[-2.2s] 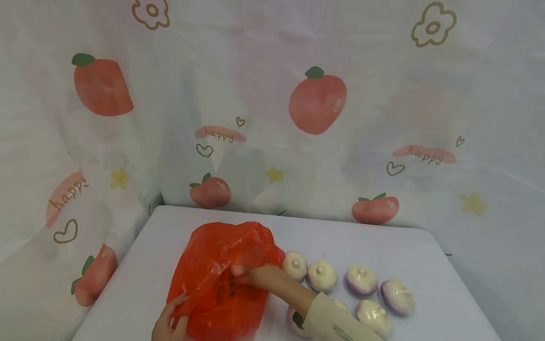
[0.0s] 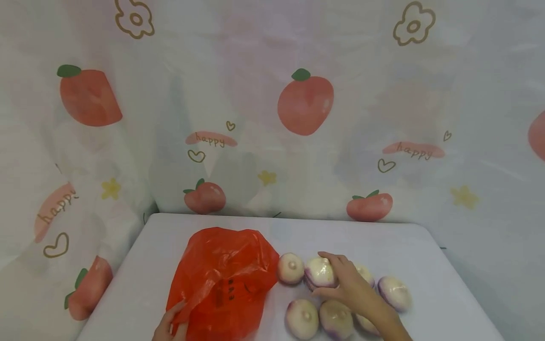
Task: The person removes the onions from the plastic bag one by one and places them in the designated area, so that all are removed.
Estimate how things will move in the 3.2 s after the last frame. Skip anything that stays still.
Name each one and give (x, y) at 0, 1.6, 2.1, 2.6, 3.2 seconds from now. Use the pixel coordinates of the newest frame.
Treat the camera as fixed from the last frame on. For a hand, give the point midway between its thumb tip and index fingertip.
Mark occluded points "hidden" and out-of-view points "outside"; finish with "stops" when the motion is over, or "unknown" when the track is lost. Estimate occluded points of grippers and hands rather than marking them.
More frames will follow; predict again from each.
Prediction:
peeled white and purple onion: (321, 273) hidden hidden (410, 329) (410, 329)
left hand: (196, 306) (200, 304) (199, 304) (208, 303) (186, 297)

